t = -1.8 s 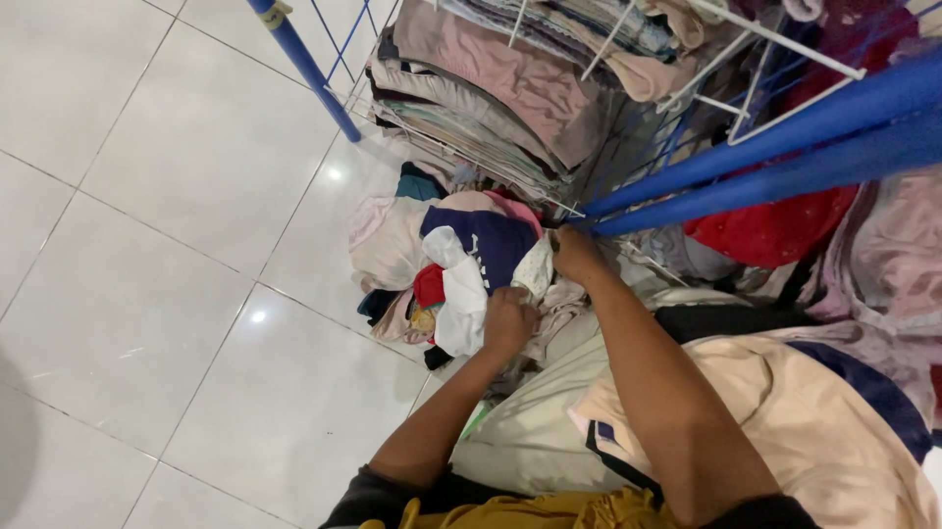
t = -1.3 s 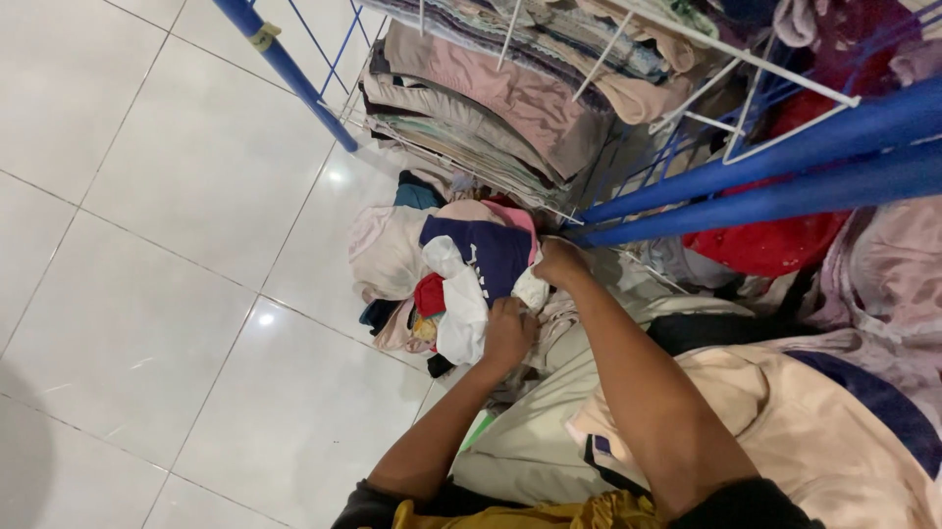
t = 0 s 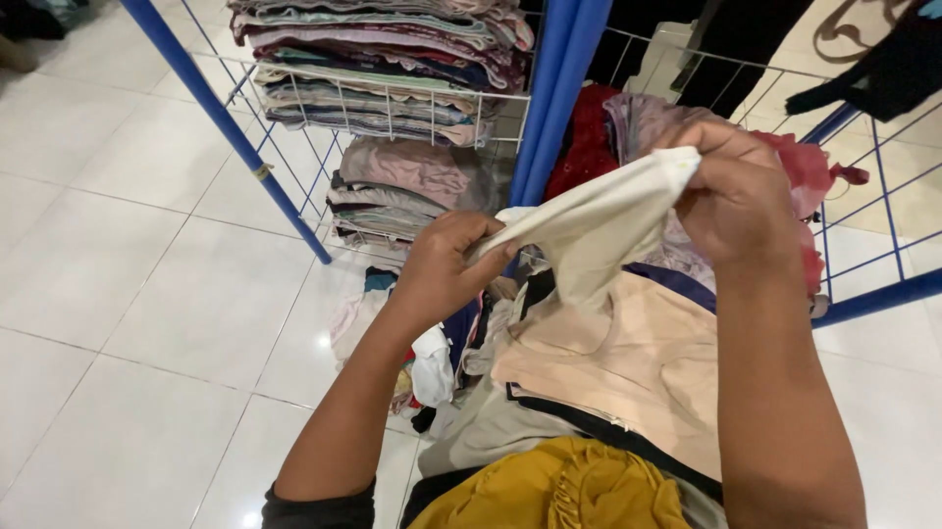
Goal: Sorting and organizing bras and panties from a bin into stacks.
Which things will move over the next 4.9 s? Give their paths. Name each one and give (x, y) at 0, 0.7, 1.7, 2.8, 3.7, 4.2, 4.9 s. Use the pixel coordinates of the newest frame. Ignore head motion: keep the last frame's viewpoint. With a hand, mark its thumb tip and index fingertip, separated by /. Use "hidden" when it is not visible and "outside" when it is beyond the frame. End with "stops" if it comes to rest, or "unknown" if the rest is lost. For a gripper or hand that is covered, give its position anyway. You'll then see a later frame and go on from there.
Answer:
cream panties with colorful dots: (596, 228) (662, 269) (801, 231) (653, 371) (612, 435) stops
navy panties with gray waistband: (462, 323) (462, 323) (462, 323) (462, 323) (439, 304) (454, 269) (541, 229)
left hand: (509, 250)/(502, 237) (548, 184)/(533, 153) (635, 216)/(673, 191) (566, 392)/(584, 360) (482, 309)/(469, 311) (457, 281)/(456, 287) (449, 138)/(438, 158)
right hand: (676, 169)/(670, 163) (808, 225)/(802, 201) (941, 238)/(940, 229) (620, 343)/(643, 302) (476, 279)/(481, 273) (474, 282)/(455, 266) (670, 283)/(665, 261)

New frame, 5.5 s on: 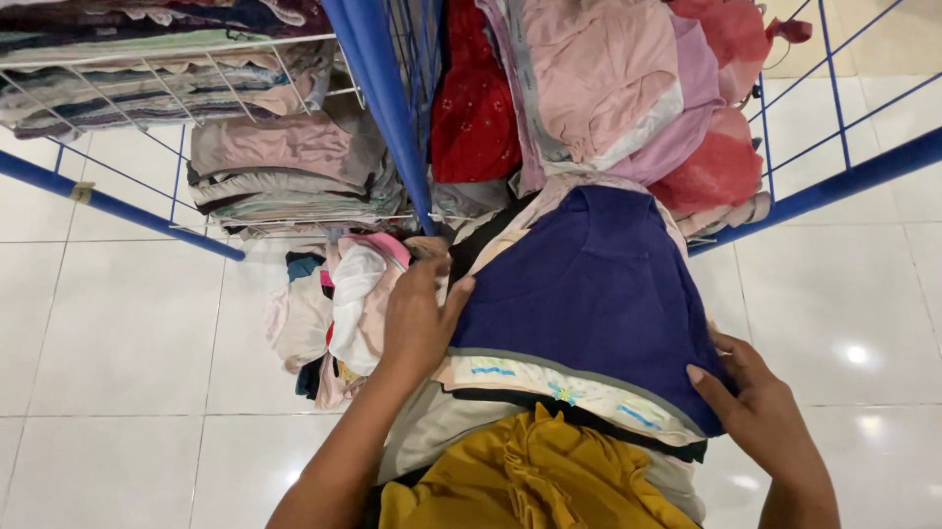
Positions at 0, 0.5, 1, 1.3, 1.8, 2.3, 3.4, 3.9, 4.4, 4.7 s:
navy panties with gray waistband: (589, 301) (582, 298) (582, 311) (563, 315) stops
plain white panties: (355, 294) (355, 294) (355, 294) (355, 294) (355, 294) (349, 300) (454, 239) (426, 247) (594, 194) (574, 284)
left hand: (471, 280)/(447, 258) (438, 300)/(424, 298) (456, 319)/(423, 286) (535, 362)/(529, 299) (408, 297)/(385, 264) (375, 287)/(362, 276) (483, 234)/(448, 180) (157, 139)/(209, 149) (367, 174)/(377, 157) (524, 282)/(522, 269)
right hand: (695, 368)/(702, 335) (699, 355)/(703, 317) (677, 349)/(715, 310) (549, 280)/(563, 225) (487, 270)/(493, 237) (475, 259)/(483, 218) (465, 239)/(459, 208) (590, 226)/(588, 204) (792, 227)/(813, 213) (605, 357)/(619, 292)

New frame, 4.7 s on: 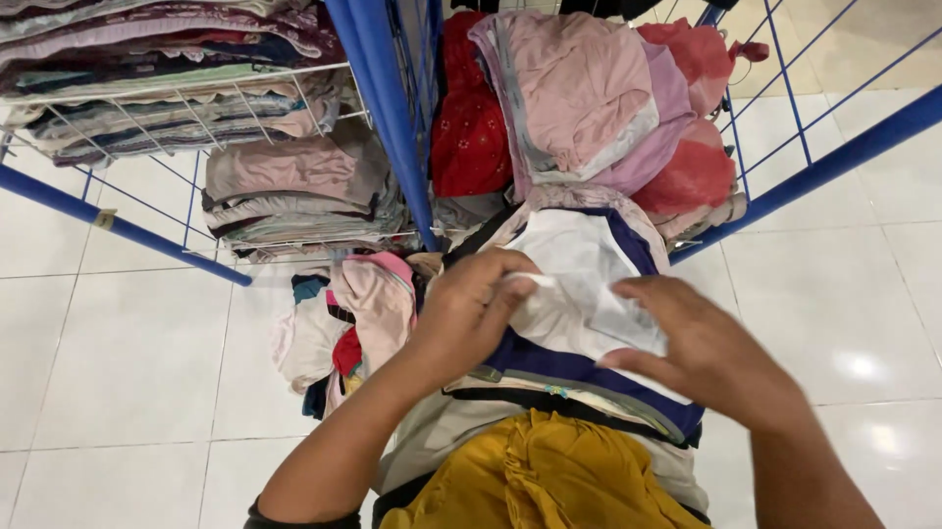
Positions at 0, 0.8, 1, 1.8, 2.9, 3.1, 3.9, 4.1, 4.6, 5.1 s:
navy panties with gray waistband: (567, 360) (554, 324) (553, 390) stops
plain white panties: (577, 287) (664, 260) (630, 219) (601, 317) (583, 318) (554, 298) stops
pale pink panties with bow: (380, 306) (380, 306) (380, 306) (380, 306) (380, 306) (380, 306) (380, 306) (353, 308) (310, 282) (266, 269)
left hand: (530, 283)/(528, 272) (438, 322)/(434, 288) (591, 360)/(563, 289) (523, 370)/(515, 354) (476, 382)/(485, 367) (511, 364)/(509, 315) (419, 340)/(402, 318) (418, 318)/(406, 313) (378, 310)/(373, 299) (249, 298)/(261, 287)
right hand: (610, 356)/(620, 295) (745, 232)/(691, 217) (715, 201)/(643, 185) (746, 376)/(732, 390) (712, 396)/(750, 424) (574, 328)/(612, 281) (389, 300)/(387, 270) (374, 288)/(376, 269) (398, 282)/(368, 274) (379, 203)/(379, 196)

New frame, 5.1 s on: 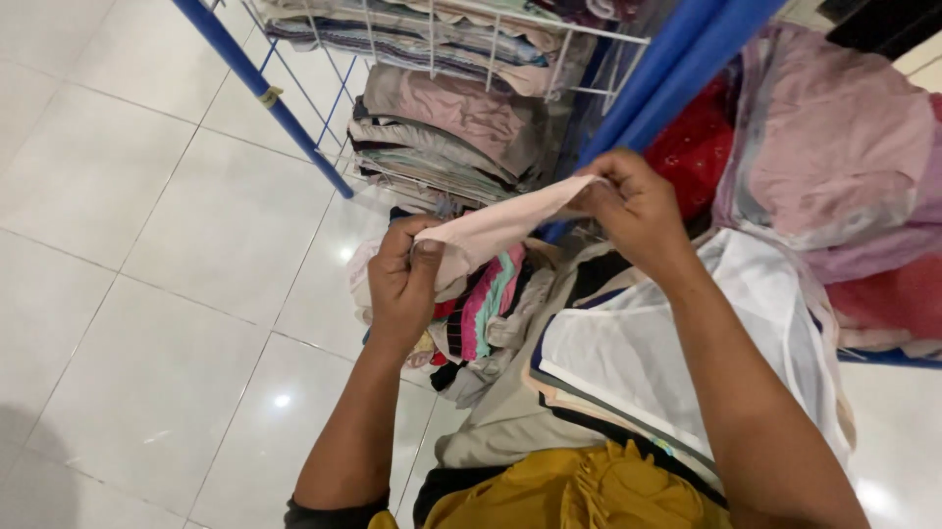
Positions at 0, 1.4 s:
pale pink panties with bow: (500, 228) (721, 384)
left hand: (433, 239)/(441, 229) (627, 312)/(618, 290)
right hand: (584, 188)/(585, 181) (791, 411)/(820, 386)

